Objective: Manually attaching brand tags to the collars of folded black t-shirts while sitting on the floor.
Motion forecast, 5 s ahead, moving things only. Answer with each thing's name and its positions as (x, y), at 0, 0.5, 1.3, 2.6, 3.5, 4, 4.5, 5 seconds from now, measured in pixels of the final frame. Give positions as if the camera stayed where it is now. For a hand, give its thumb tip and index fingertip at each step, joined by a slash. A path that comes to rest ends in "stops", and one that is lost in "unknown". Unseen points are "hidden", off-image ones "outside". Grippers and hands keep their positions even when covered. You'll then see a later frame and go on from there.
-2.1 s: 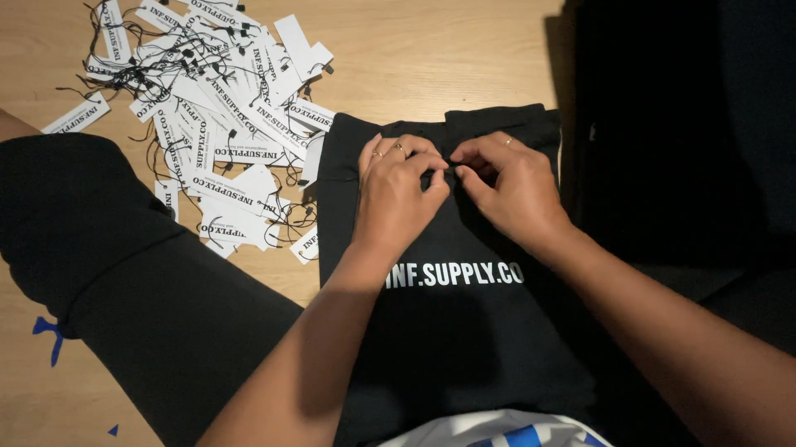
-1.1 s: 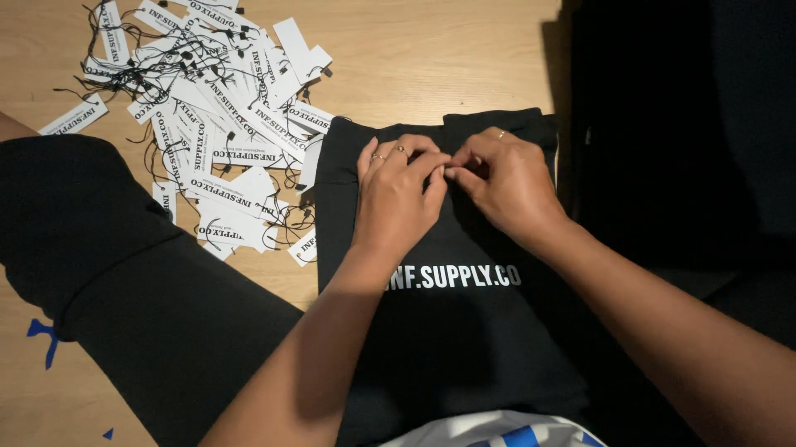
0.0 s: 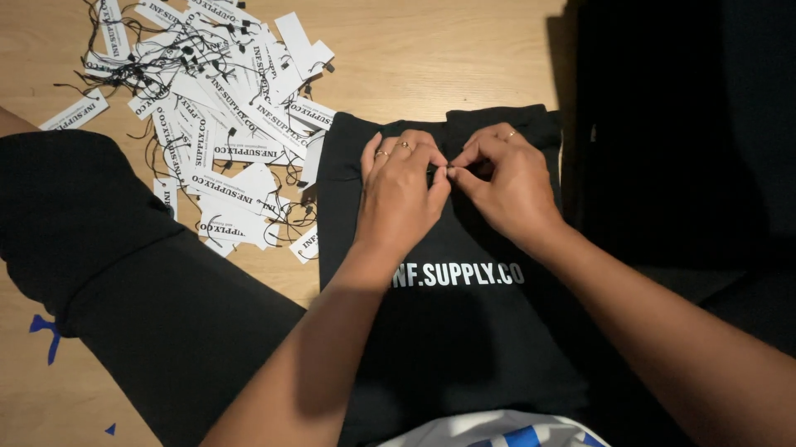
white brand tag with string: (312, 158) (312, 158) hidden hidden hidden (401, 243) (441, 215) (431, 181)
left hand: (440, 171)/(439, 167) (443, 172)/(449, 161) (421, 146)/(413, 124) (417, 148)/(408, 134) (404, 154)/(371, 164) (447, 153)/(433, 176) (450, 158)/(432, 158) (416, 159)/(401, 133)
right hand: (457, 173)/(460, 167) (460, 174)/(464, 173) (484, 148)/(480, 140) (441, 140)/(444, 140) (457, 139)/(444, 129) (491, 129)/(487, 129) (522, 172)/(509, 177) (504, 223)/(494, 214)

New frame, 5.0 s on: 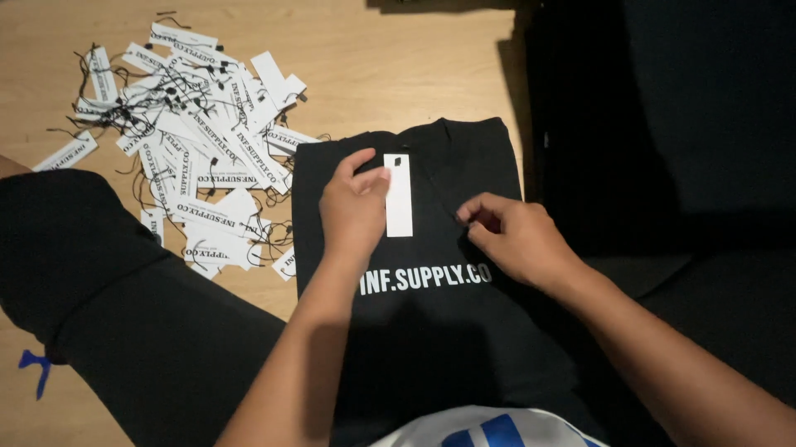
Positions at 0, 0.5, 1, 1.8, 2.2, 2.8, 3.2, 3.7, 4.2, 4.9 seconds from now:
white brand tag with string: (398, 195) (403, 202) (428, 200) (405, 173) (411, 183) (407, 163) (408, 174) (416, 168) (425, 165) (425, 166)
left hand: (383, 175)/(369, 153) (412, 192)/(382, 171) (437, 197)/(402, 182) (406, 155)/(396, 170) (391, 185)/(393, 180) (405, 208)/(396, 200) (398, 210)/(402, 200) (408, 220)/(402, 164) (415, 214)/(412, 197) (419, 220)/(417, 200)
right hand: (471, 230)/(463, 222) (449, 220)/(463, 214) (452, 211)/(458, 198) (449, 223)/(445, 218) (437, 227)/(438, 231) (417, 190)/(419, 190) (425, 220)/(431, 206) (413, 219)/(444, 223) (425, 211)/(445, 198) (430, 223)/(449, 212)

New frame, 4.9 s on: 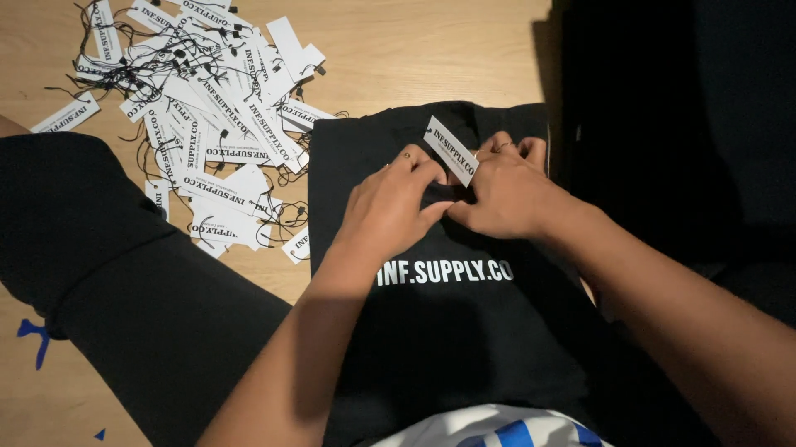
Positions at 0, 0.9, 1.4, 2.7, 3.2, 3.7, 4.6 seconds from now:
white brand tag with string: (451, 150) (468, 137) (469, 135) (461, 140) (436, 167) stops
left hand: (442, 207)/(440, 186) (440, 204)/(433, 172) (422, 183)/(425, 165) (446, 197)/(435, 182) (413, 179)/(412, 150) (438, 182)/(415, 133) (374, 174)/(338, 138)
right hand: (452, 210)/(471, 200) (454, 212)/(449, 179) (461, 202)/(457, 171) (470, 158)/(473, 130) (439, 190)/(447, 171) (464, 175)/(472, 129) (476, 195)/(503, 149)

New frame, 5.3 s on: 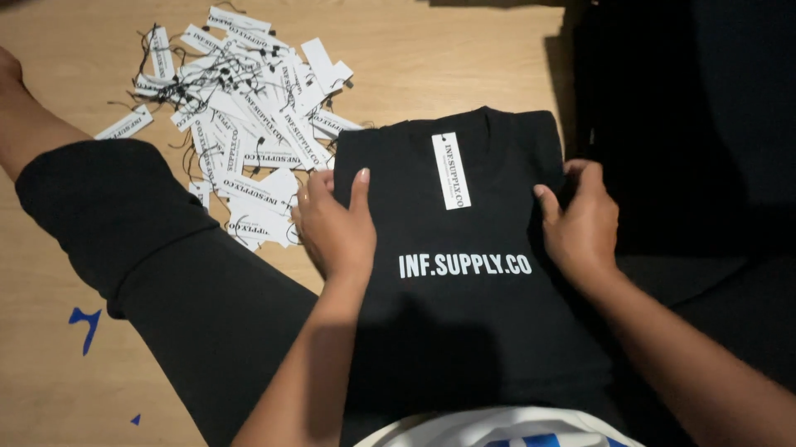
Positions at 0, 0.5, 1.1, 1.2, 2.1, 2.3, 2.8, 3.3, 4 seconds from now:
white brand tag with string: (451, 170) (449, 163) (447, 170) (447, 170) (447, 170) (447, 170) (447, 170) (447, 170) (447, 153)
left hand: (363, 175)/(334, 179) (352, 141)/(338, 131) (374, 219)/(330, 233) (373, 228)/(323, 243) (451, 215)/(424, 178) (433, 217)/(422, 187) (365, 203)/(325, 195) (377, 236)/(374, 186) (378, 235)/(379, 166)
right hand: (540, 189)/(569, 171) (549, 134)/(564, 113) (518, 214)/(578, 205) (527, 212)/(581, 211) (466, 235)/(471, 192) (524, 228)/(544, 187) (540, 216)/(565, 201) (543, 232)/(583, 172) (570, 245)/(553, 187)

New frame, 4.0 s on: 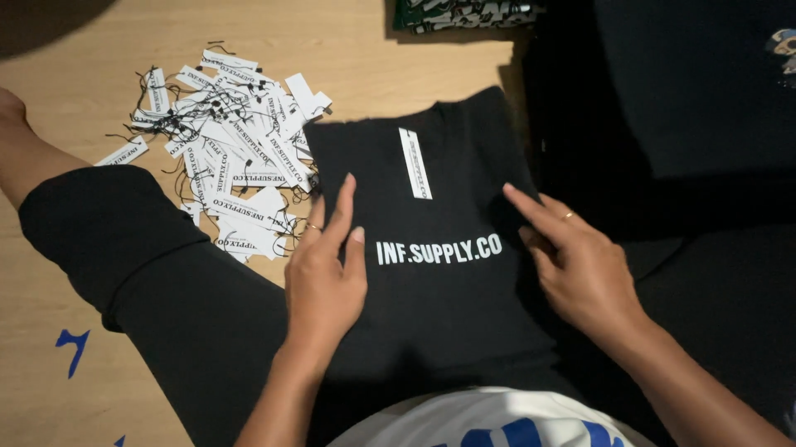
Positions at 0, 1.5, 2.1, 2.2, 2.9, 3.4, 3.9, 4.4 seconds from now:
black t-shirt with white lettering: (439, 243) (450, 239) (450, 236) (449, 233) (452, 238) (451, 238) (450, 239) (452, 228)
left hand: (355, 234)/(353, 172) (359, 252)/(327, 254) (356, 236)/(358, 186) (355, 237)/(348, 192) (370, 281)/(325, 287) (363, 302)/(321, 298) (381, 212)/(334, 150) (365, 203)/(353, 163)
right hand: (527, 236)/(508, 187) (540, 233)/(527, 188) (539, 237)/(525, 181) (542, 233)/(526, 177) (542, 242)/(531, 188) (542, 240)/(530, 184) (526, 224)/(523, 177) (531, 196)/(513, 143)

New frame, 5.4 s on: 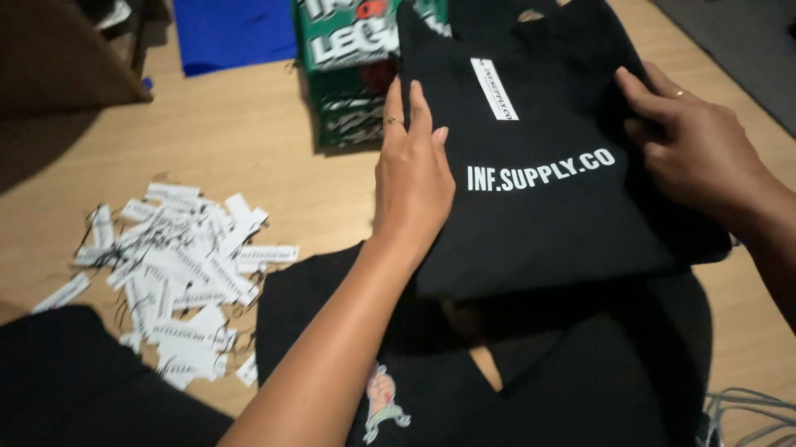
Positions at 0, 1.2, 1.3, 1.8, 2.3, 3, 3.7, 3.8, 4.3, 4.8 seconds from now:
black t-shirt with white lettering: (539, 161) (565, 165) (566, 165) (572, 146) stops
white brand tag with string: (494, 89) (570, 64) (570, 64) (570, 64) hidden hidden hidden hidden hidden hidden
black t-shirt with fist graphic: (367, 372) (367, 372) (367, 372) (367, 372) (370, 360) (390, 408) (399, 390) stops
white brand tag with string: (247, 370) (247, 370) (247, 370) (247, 370) (247, 370) (247, 370) (247, 370) (247, 370) (247, 370) (270, 346)
left hand: (441, 134)/(417, 85) (603, 136)/(563, 105) (603, 138)/(561, 107) (434, 234)/(428, 202) (330, 316)/(297, 305) (370, 327)/(355, 293) (363, 329)/(365, 304) (363, 333)/(364, 307) (265, 336)/(255, 335) (281, 348)/(261, 349)
right hand: (639, 131)/(617, 73) (604, 133)/(598, 96) (602, 131)/(601, 96) (582, 165)/(586, 133) (408, 328)/(418, 296) (388, 334)/(382, 296) (371, 337)/(369, 305) stops

